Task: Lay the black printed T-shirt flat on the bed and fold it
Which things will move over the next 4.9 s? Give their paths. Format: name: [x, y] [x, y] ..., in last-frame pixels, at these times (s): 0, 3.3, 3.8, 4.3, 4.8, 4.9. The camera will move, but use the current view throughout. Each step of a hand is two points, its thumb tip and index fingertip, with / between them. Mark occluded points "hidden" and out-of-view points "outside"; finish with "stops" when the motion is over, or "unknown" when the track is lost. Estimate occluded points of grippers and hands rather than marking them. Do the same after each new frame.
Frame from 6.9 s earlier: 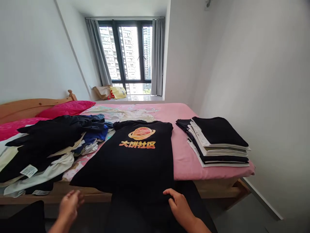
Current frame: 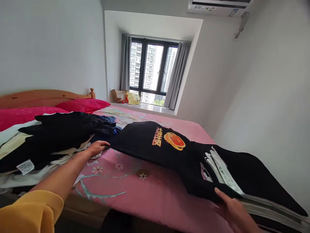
black printed T-shirt: [157, 148] [154, 161] [155, 168] stops
right hand: [218, 181]/[217, 182] [195, 162]/[196, 162] [187, 175]/[188, 167] [203, 190]/[204, 183] outside outside

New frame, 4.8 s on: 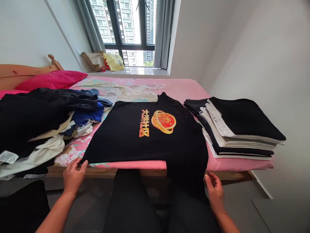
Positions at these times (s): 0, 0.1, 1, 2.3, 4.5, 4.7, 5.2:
black printed T-shirt: [145, 134] [146, 135] [142, 160] [145, 137] [143, 139] [144, 138] [144, 136]
left hand: [87, 161]/[83, 157] [87, 160]/[82, 159] [65, 186]/[63, 176] [89, 152]/[87, 147] [83, 152]/[79, 156] [86, 149]/[84, 146] [108, 140]/[109, 133]
right hand: [206, 174]/[207, 171] [199, 178]/[198, 178] [227, 218]/[217, 213] [205, 152]/[208, 149] [209, 158]/[211, 160] [209, 160]/[211, 161] [209, 159]/[210, 154]

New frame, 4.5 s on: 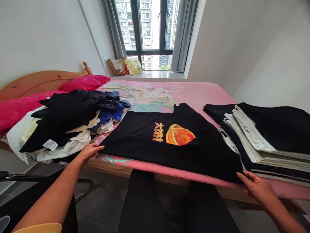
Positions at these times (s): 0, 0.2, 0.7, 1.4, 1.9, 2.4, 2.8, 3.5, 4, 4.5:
black printed T-shirt: [162, 140] [162, 140] [161, 138] [162, 137] [166, 136] [169, 133] [170, 132] [164, 134] [159, 140] [160, 140]
left hand: [106, 146]/[102, 149] [109, 144]/[107, 141] [127, 137]/[128, 131] [167, 148]/[167, 139] [189, 125]/[188, 124] [192, 132]/[188, 129] [187, 124]/[184, 123] [178, 156]/[178, 144] [112, 140]/[112, 136] [117, 136]/[119, 133]
right hand: [238, 172]/[240, 175] [237, 175]/[240, 176] [240, 174]/[239, 168] [239, 169]/[239, 171] [242, 169]/[240, 168] [248, 178]/[242, 165] [249, 170]/[245, 161] [247, 167]/[242, 169] unknown

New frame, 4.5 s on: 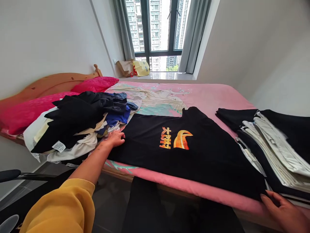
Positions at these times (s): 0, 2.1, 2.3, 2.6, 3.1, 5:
black printed T-shirt: [167, 146] [164, 146] [164, 144] [167, 141] [176, 141] [164, 145]
left hand: [123, 139]/[125, 137] [198, 143]/[188, 139] [197, 139]/[191, 134] [193, 141]/[193, 137] [215, 135]/[207, 133] [190, 144]/[188, 139]
right hand: [259, 195]/[265, 195] [222, 188]/[219, 188] [221, 182]/[217, 177] [224, 184]/[220, 172] [228, 184]/[224, 172] [242, 165]/[243, 167]

